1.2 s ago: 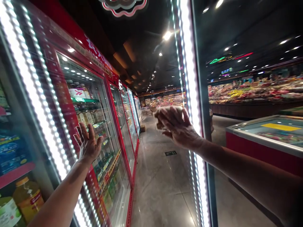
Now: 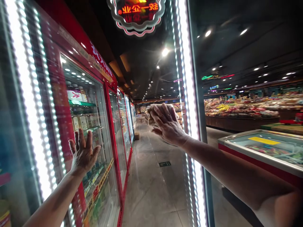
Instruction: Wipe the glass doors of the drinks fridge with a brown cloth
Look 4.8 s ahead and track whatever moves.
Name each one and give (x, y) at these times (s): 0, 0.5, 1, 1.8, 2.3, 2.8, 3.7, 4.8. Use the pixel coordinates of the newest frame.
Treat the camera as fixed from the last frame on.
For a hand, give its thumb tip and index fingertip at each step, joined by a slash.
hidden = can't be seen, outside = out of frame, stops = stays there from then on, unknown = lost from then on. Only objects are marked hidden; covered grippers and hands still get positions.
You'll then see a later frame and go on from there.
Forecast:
brown cloth: (160, 113) (145, 111) (131, 105) (96, 122) (79, 110) (62, 119) (56, 127) (49, 99)
glass fridge door with LED strips: (128, 139) (128, 142) (131, 142) (138, 143) (141, 142) (140, 140) (145, 142) (149, 139)
left hand: (99, 145)/(89, 130) (89, 142)/(85, 127) (78, 134)/(68, 119) (48, 113)/(58, 104) (35, 115)/(55, 106) (33, 111)/(54, 105) (27, 113)/(51, 104) (36, 120)/(16, 96)
right hand: (153, 123)/(150, 105) (138, 121)/(132, 108) (124, 115)/(115, 103) (91, 134)/(81, 123) (71, 124)/(57, 112) (53, 133)/(45, 124) (49, 141)/(42, 133) (40, 107)/(38, 100)

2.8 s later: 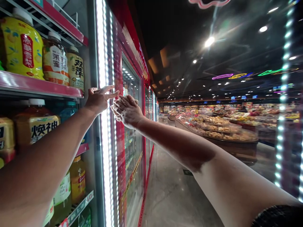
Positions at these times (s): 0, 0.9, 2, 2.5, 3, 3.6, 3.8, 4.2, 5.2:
brown cloth: (123, 107) (120, 113) (117, 88) (122, 91) (127, 94) (157, 78) (164, 94) (202, 86) (263, 104)
glass fridge door with LED strips: (196, 142) (206, 145) (217, 144) (208, 139) (205, 142) (198, 146) (198, 144) (194, 146) hidden
left hand: (106, 97)/(117, 94) (103, 99)/(116, 93) (107, 105)/(99, 84) (122, 111)/(100, 89) (131, 114)/(112, 92) (133, 103)/(125, 85) (133, 102)/(126, 85) (140, 99)/(133, 80) unknown
right hand: (117, 119)/(112, 110) (116, 125)/(110, 117) (112, 95)/(109, 89) unknown

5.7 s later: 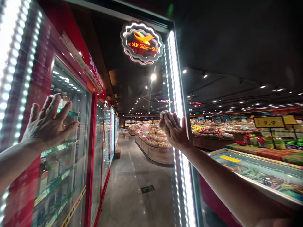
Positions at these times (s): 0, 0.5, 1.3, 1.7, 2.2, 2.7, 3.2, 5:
brown cloth: (167, 120) (161, 102) (145, 108) (124, 108) (113, 97) (96, 93) (75, 91) (79, 84)
glass fridge door with LED strips: hidden (120, 158) (126, 164) (121, 163) (113, 168) (109, 168) (106, 169) (110, 159)
right hand: (164, 125)/(164, 112) (158, 108)/(157, 97) (143, 112)/(137, 103) (122, 112)/(115, 103) (104, 104)/(100, 93) (83, 101)/(80, 88) (60, 100)/(53, 85) (68, 89)/(61, 77)

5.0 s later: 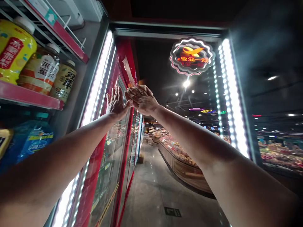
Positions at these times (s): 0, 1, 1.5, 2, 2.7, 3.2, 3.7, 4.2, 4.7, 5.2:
brown cloth: (138, 95) (171, 100) (199, 101) (216, 109) (205, 103) (198, 96) (189, 92) (180, 87) (154, 88) (137, 86)
glass fridge door with LED strips: (161, 170) (163, 171) (161, 172) (160, 171) (158, 170) (158, 170) (161, 171) (156, 168) (155, 165) (157, 164)
left hand: (133, 101)/(122, 86) (133, 103)/(124, 88) (133, 103)/(124, 89) (134, 103)/(125, 90) (133, 104)/(125, 90) (133, 105)/(124, 92) (132, 106)/(124, 93) (121, 99)/(123, 95) (120, 100)/(122, 96) (122, 105)/(121, 95)
right hand: (131, 99)/(127, 89) (164, 108)/(159, 97) (189, 108)/(188, 95) (208, 116)/(209, 101) (198, 107)/(199, 95) (189, 102)/(187, 93) unknown

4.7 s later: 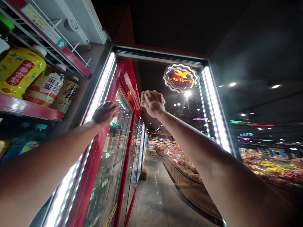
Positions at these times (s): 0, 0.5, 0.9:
brown cloth: (152, 99) (135, 98) (124, 97)
left hand: (118, 111)/(120, 107) (120, 116)/(120, 106) (121, 116)/(111, 92)
right hand: (145, 102)/(144, 93) (128, 101)/(128, 91) (115, 101)/(114, 93)

